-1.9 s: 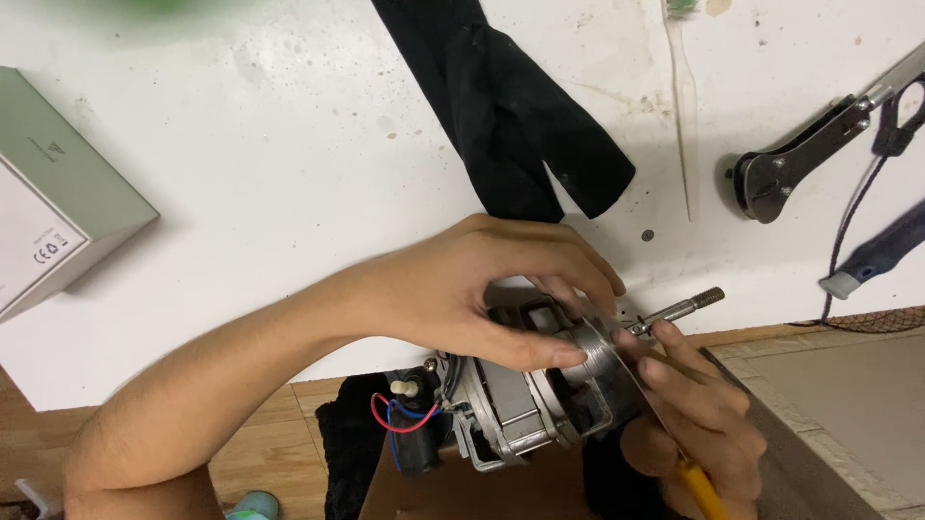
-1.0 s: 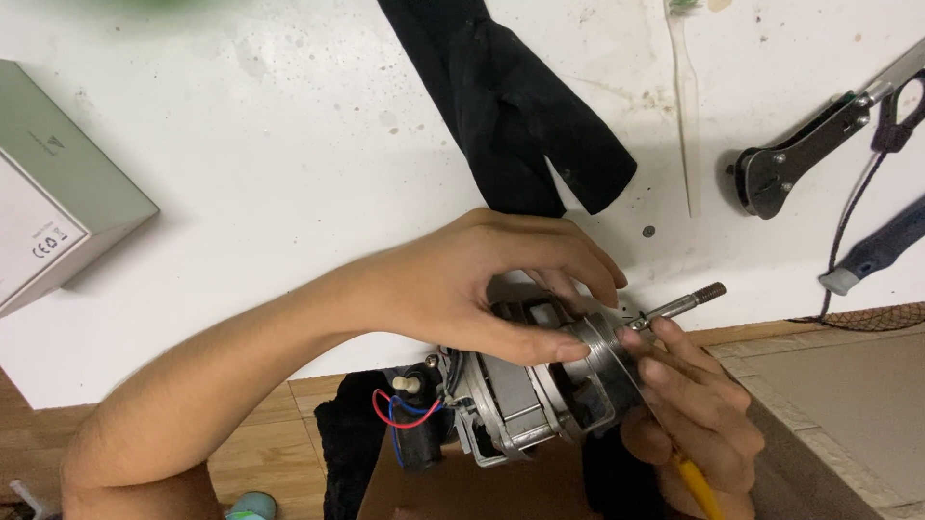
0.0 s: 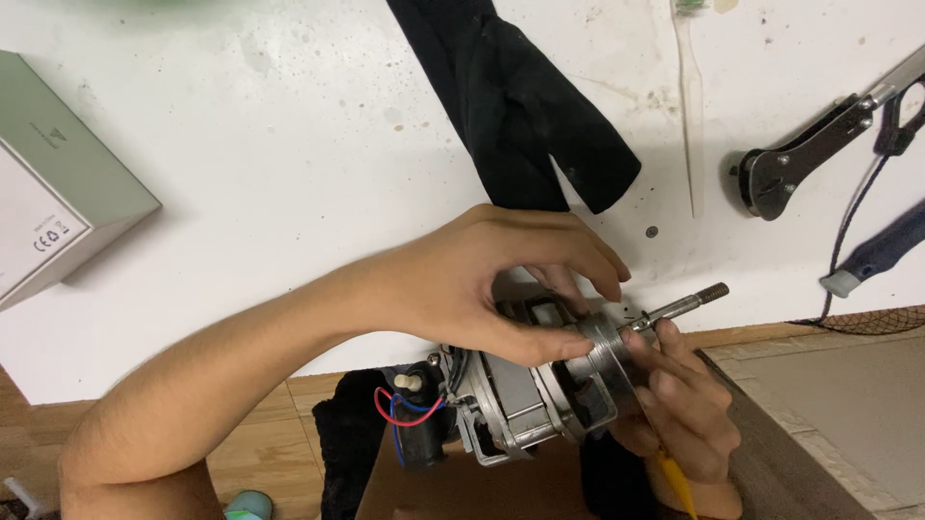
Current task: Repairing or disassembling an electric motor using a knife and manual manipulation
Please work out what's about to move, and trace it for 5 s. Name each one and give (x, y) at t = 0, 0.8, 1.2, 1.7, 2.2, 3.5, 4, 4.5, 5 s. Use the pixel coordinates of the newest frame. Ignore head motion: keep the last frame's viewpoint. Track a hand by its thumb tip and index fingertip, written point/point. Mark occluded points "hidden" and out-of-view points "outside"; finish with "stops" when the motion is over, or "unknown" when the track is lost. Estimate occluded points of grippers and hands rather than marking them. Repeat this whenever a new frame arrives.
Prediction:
silver electric motor: (535, 381) (539, 381) (539, 380) (538, 379) (538, 380) (560, 335) (562, 332) (565, 328) (559, 380)
yellow-handled knife: (650, 436) (643, 451) (641, 451) (647, 441) (643, 452) (637, 467) (643, 468) stops
left hand: (583, 357)/(617, 301) (584, 354)/(618, 308) (584, 354)/(617, 310) (582, 355)/(613, 310) (581, 355)/(613, 317) (609, 377)/(534, 428) (609, 369)/(546, 411) (616, 371)/(552, 411) (614, 360)/(548, 404)
right hand: (625, 406)/(639, 395) (639, 391)/(641, 381) (638, 389)/(640, 380) (639, 388)/(650, 383) (638, 387)/(641, 379) (629, 387)/(618, 378) stops

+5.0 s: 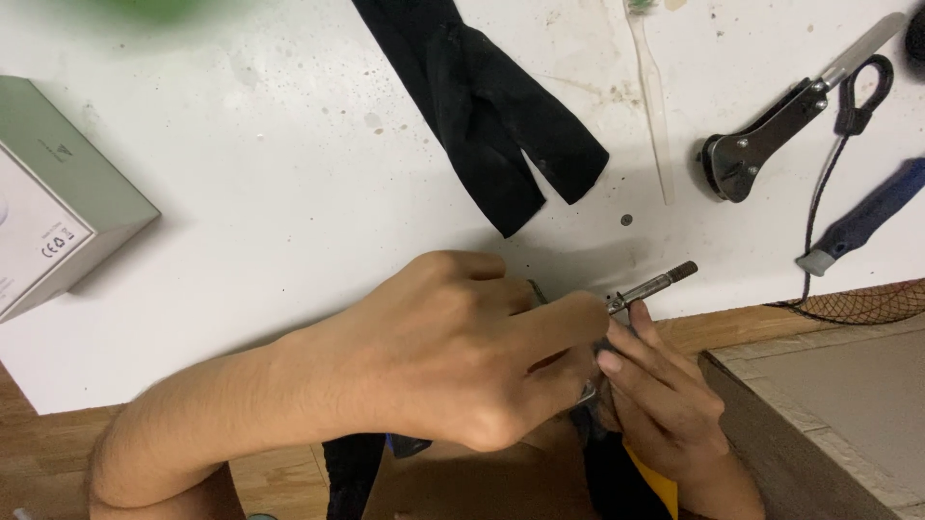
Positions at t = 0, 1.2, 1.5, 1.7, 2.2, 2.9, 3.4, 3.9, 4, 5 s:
silver electric motor: (541, 361) (523, 369) (522, 369) (522, 369) stops
yellow-handled knife: (633, 455) (633, 454) (633, 453) (632, 453) (630, 452) (632, 452) (634, 439) (647, 423) (643, 423) (638, 451)
left hand: (581, 328)/(520, 372) (585, 331)/(561, 334) (586, 323)/(546, 343) (583, 323)/(555, 335) (586, 328)/(554, 340) (583, 320)/(548, 339) (594, 320)/(551, 327) (564, 256)/(562, 246) (566, 269)/(567, 257) (565, 353)/(592, 344)

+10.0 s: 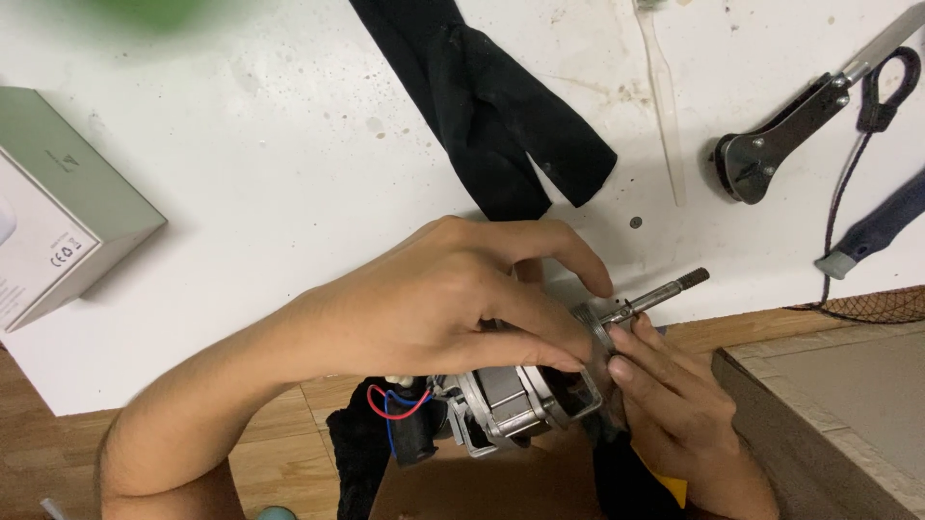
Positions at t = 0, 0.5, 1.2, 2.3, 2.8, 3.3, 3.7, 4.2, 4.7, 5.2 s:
yellow-handled knife: (650, 471) (657, 474) (670, 482) (671, 481) (669, 485) stops

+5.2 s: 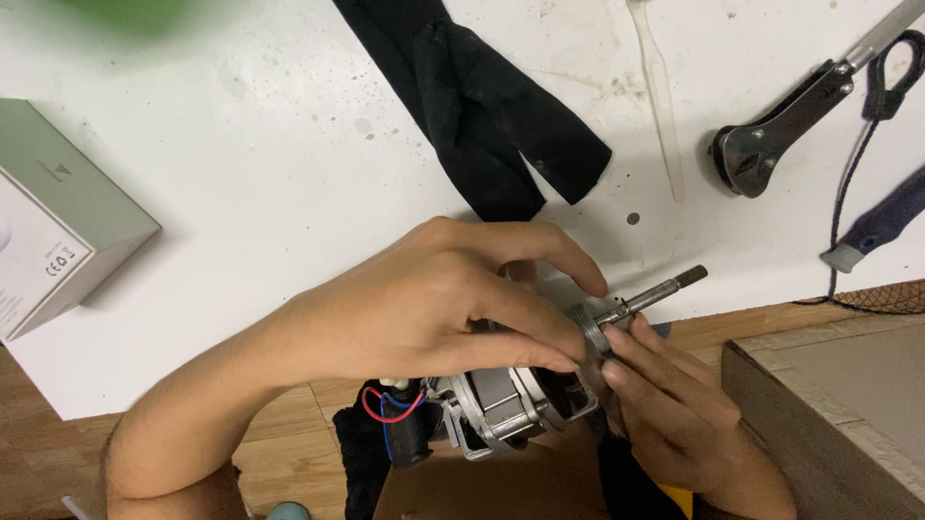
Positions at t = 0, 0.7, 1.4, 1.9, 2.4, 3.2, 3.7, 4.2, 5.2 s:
yellow-handled knife: (671, 490) (670, 489) (672, 490) (658, 476) (682, 431) (664, 441) (646, 434) (661, 434) (636, 459)
left hand: (567, 369)/(596, 358) (566, 369)/(595, 361) (569, 372)/(594, 361) (566, 371)/(593, 363) (573, 296)/(607, 277) (550, 315)/(576, 310) (555, 311)/(581, 308) (558, 303)/(588, 299) (547, 349)/(574, 332)
right hand: (629, 391)/(611, 367) (629, 389)/(611, 368) (625, 390)/(610, 369) (619, 386)/(609, 365) (671, 429)/(640, 393) (655, 394)/(697, 319) (625, 383)/(621, 343) (643, 386)/(653, 343) (605, 395)/(616, 355)

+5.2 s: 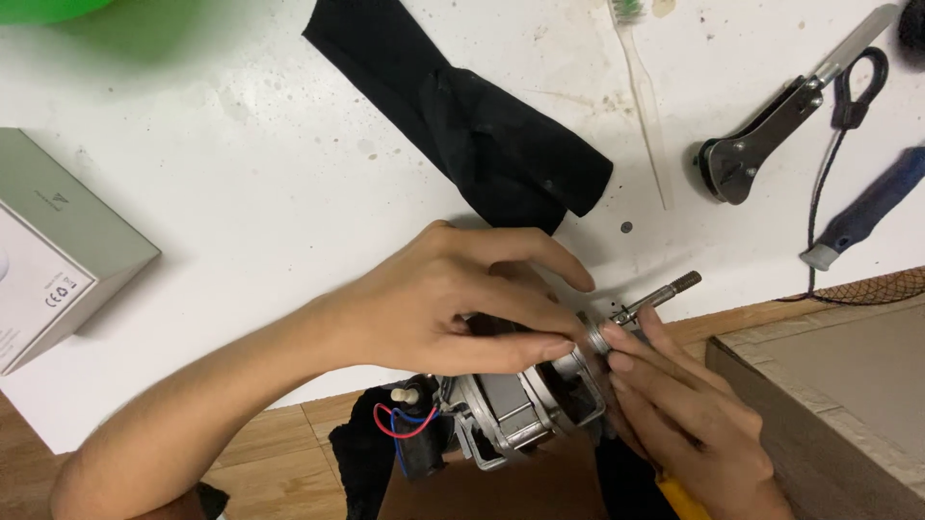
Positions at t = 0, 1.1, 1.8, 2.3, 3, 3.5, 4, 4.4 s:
yellow-handled knife: (645, 456) (648, 452) (649, 448) (666, 436) (670, 432) (679, 431) (673, 433) (686, 433)
left hand: (564, 354)/(586, 336) (567, 343)/(589, 328) (573, 342)/(587, 327) (570, 337)/(587, 320) (561, 303)/(583, 316) (561, 304)/(588, 315) (563, 314)/(591, 317) (567, 296)/(598, 308)
right hand: (610, 396)/(619, 356) (608, 410)/(613, 356) (641, 404)/(627, 329) (629, 405)/(627, 331) (675, 416)/(630, 351) (668, 393)/(640, 330) (628, 399)/(628, 344) (669, 389)/(652, 343)

